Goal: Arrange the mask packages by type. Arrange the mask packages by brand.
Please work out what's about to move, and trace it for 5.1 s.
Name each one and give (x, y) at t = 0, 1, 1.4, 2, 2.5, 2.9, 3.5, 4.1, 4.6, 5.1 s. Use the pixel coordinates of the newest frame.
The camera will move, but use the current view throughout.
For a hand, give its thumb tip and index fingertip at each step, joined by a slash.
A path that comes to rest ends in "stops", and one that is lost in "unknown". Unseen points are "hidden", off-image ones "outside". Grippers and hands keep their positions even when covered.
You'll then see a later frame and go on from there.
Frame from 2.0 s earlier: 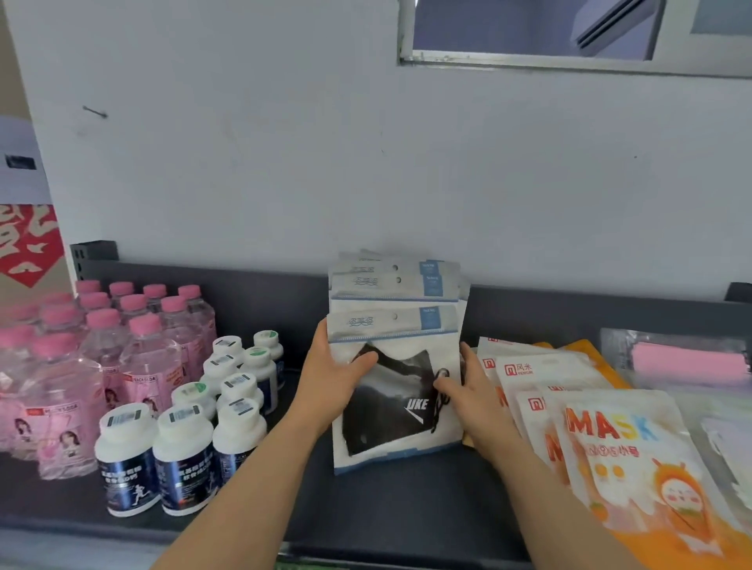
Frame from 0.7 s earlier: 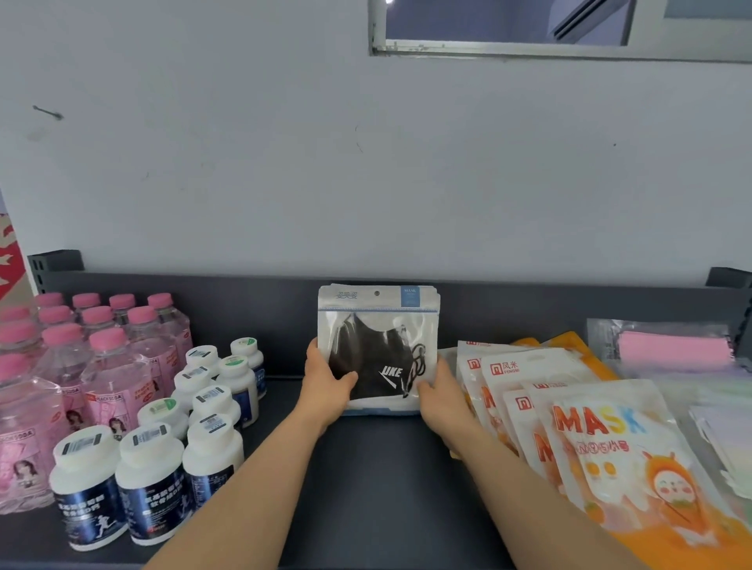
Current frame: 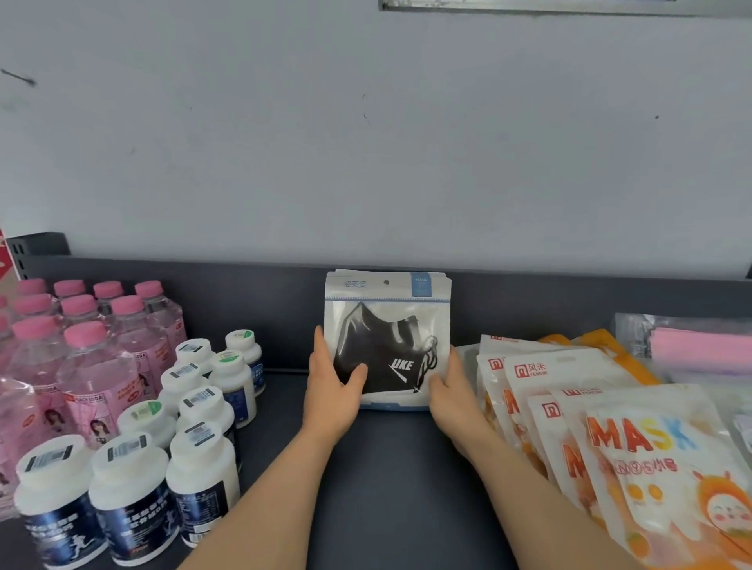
stack of black mask packages: (387, 341) (390, 345) (404, 345) (401, 347) (400, 349) (400, 348) (404, 348) (402, 355) stops
stack of orange and white mask packages: (629, 452) (629, 452) (629, 452) (629, 452) (629, 452) (629, 452) (629, 452) (620, 471) (603, 463) (604, 460)
left hand: (362, 364)/(318, 323) (368, 374)/(333, 339) (378, 381)/(361, 344) (380, 373)/(336, 339) (376, 368)/(338, 338) (371, 360)/(325, 326) (414, 349)/(371, 306) (659, 472)/(560, 414) (661, 447)/(567, 411) (664, 468)/(565, 402)
right hand: (437, 376)/(437, 342) (440, 385)/(454, 343) (454, 386)/(470, 342) (446, 382)/(477, 332) (442, 379)/(476, 328) (424, 368)/(462, 318) (475, 354)/(512, 298) (694, 468)/(707, 393) (680, 447)/(671, 403) (668, 446)/(661, 398)

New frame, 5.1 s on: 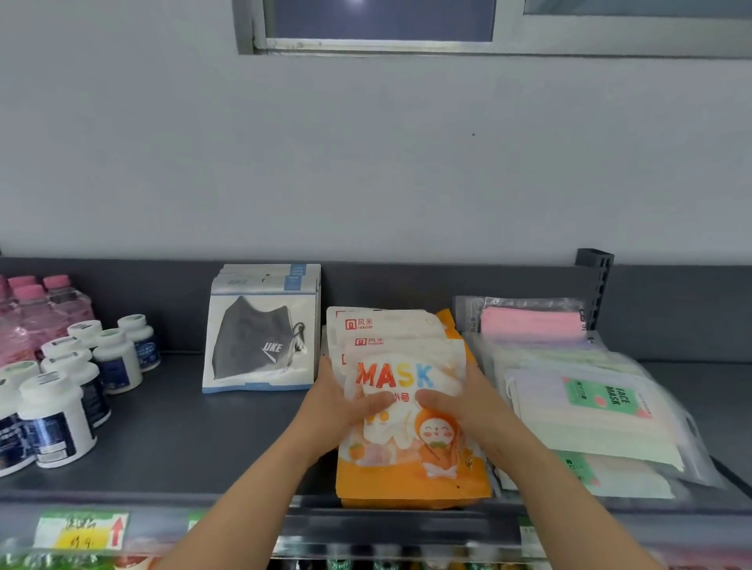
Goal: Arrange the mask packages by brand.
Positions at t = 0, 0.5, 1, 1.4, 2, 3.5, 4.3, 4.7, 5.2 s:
stack of orange and white mask packages: (405, 408) (410, 361) (416, 387) (412, 394) (422, 395) (398, 408) (391, 410) (391, 412) (398, 409)
left hand: (399, 397)/(367, 360) (395, 389)/(361, 309) (399, 412)/(380, 345) (411, 413)/(370, 338) (404, 404)/(366, 347) (378, 431)/(345, 364) (374, 439)/(345, 362) (370, 407)/(343, 366) (388, 392)/(349, 350)
right hand: (413, 384)/(434, 353) (425, 382)/(453, 317) (420, 412)/(428, 360) (416, 405)/(445, 336) (434, 387)/(483, 330) (402, 414)/(452, 343) (402, 448)/(449, 347) (459, 343)/(445, 342) (472, 329)/(438, 352)

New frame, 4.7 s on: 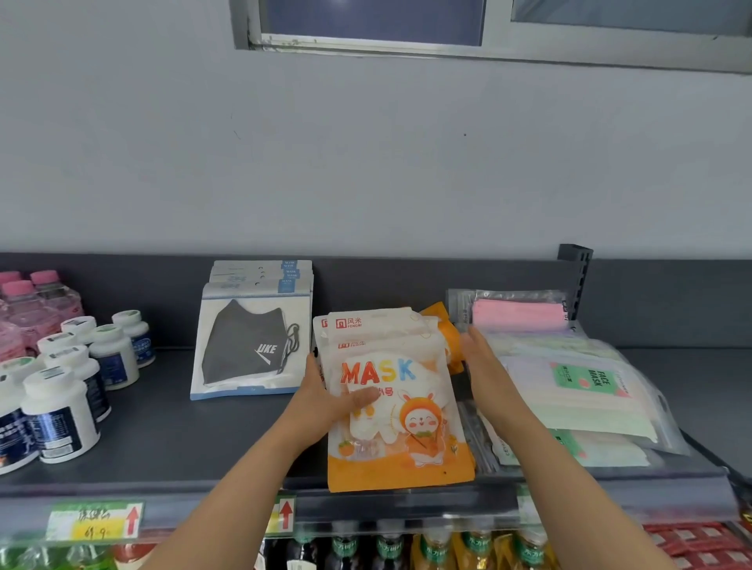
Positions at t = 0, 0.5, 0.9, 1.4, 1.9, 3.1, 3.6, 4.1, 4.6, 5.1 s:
stack of orange and white mask packages: (391, 400) (397, 395) (405, 395) (410, 393) (405, 389) (400, 401) (405, 397) (403, 397) (407, 398) (409, 399)
left hand: (376, 394)/(346, 356) (393, 379)/(350, 341) (399, 375)/(334, 323) (403, 367)/(354, 321) (403, 367)/(339, 316) (383, 372)/(325, 352) (398, 371)/(339, 339) (398, 365)/(337, 332) (396, 419)/(323, 355) (373, 345)/(328, 342)
right hand: (459, 331)/(445, 331) (469, 319)/(437, 341) (461, 326)/(430, 342) (462, 327)/(428, 341) (459, 326)/(422, 337) (419, 415)/(459, 344) (415, 393)/(440, 345) (415, 392)/(440, 345) (425, 387)/(469, 344) (420, 389)/(465, 331)

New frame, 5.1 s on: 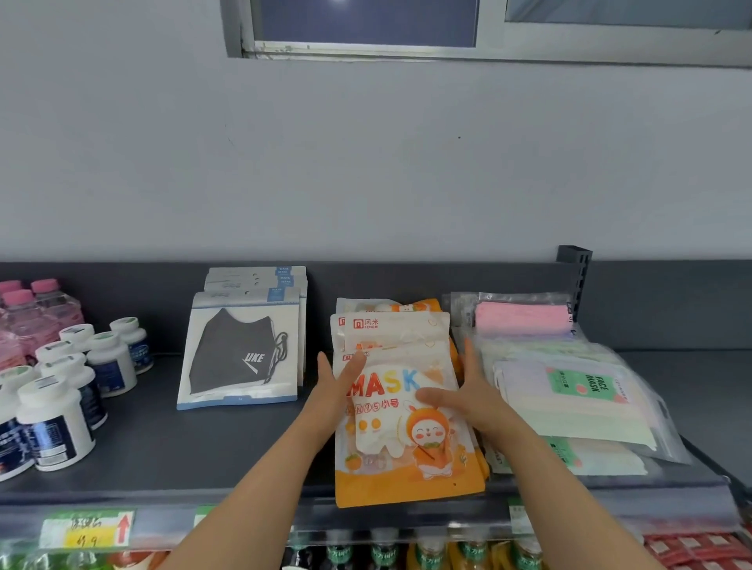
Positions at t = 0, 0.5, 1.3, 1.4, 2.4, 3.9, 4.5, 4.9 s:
left hand: (364, 351)/(321, 348) (397, 494)/(364, 369) (384, 459)/(318, 364) (390, 463)/(326, 365) (387, 372)/(316, 335) (317, 323)/(344, 332) (316, 322)/(342, 333) (318, 362)/(356, 381)
right hand: (411, 396)/(459, 336) (426, 400)/(461, 358) (429, 461)/(473, 363) (425, 452)/(468, 367) (461, 333)/(429, 347) (468, 304)/(431, 330) (460, 311)/(433, 346) (463, 350)/(425, 363)

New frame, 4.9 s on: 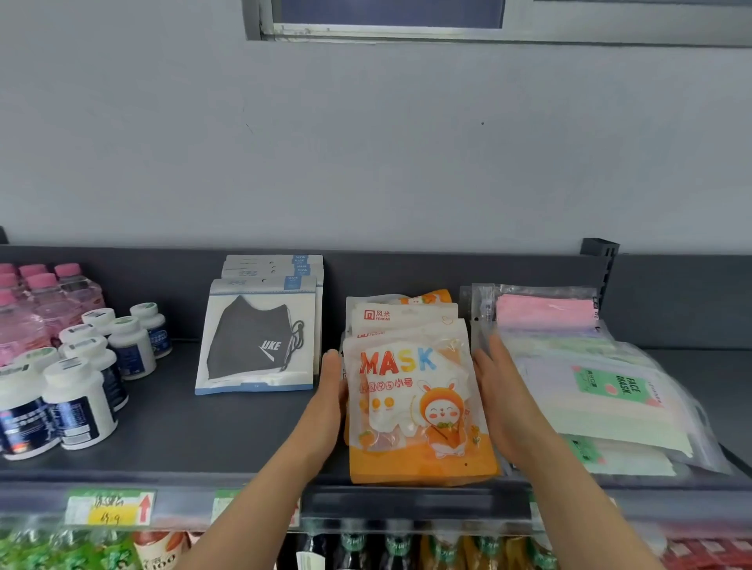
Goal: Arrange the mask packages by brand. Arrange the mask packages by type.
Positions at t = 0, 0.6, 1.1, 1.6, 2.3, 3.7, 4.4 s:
stack of clear pastel mask packages: (585, 382) (585, 382) (585, 382) (585, 382) (586, 376) (589, 374) (578, 366)
left hand: (336, 351)/(373, 371) (361, 351)/(366, 362) (367, 376)/(362, 367) (540, 412)/(498, 351) (591, 441)/(501, 371) (598, 428)/(541, 380) (582, 377)/(514, 349)
right hand: (485, 343)/(445, 354) (490, 352)/(455, 364) (489, 373)/(464, 384) (585, 390)/(606, 362) (614, 417)/(599, 351) (613, 402)/(597, 346) (638, 400)/(628, 346)

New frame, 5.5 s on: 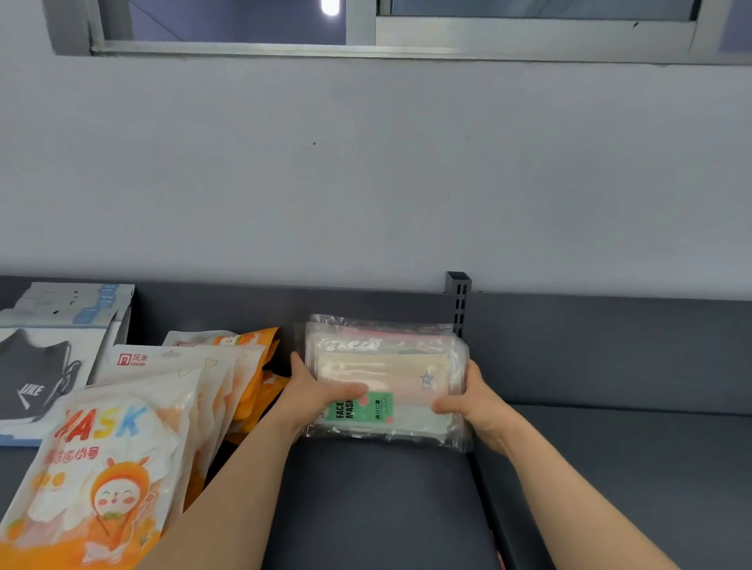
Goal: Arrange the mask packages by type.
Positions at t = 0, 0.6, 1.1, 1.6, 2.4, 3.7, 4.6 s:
stack of clear pastel mask packages: (387, 382) (388, 378) (398, 358) (394, 388) (386, 387) (384, 397) (382, 402)
left hand: (369, 391)/(301, 350) (367, 381)/(353, 363) (373, 367)/(350, 333) (365, 410)/(341, 359) (359, 399)/(304, 354) (351, 456)/(289, 365) (349, 464)/(283, 378)
right hand: (428, 416)/(443, 361) (418, 404)/(432, 364) (430, 392)/(438, 348) (438, 427)/(446, 360) (455, 412)/(434, 378) (441, 463)/(488, 372) (436, 471)/(483, 386)

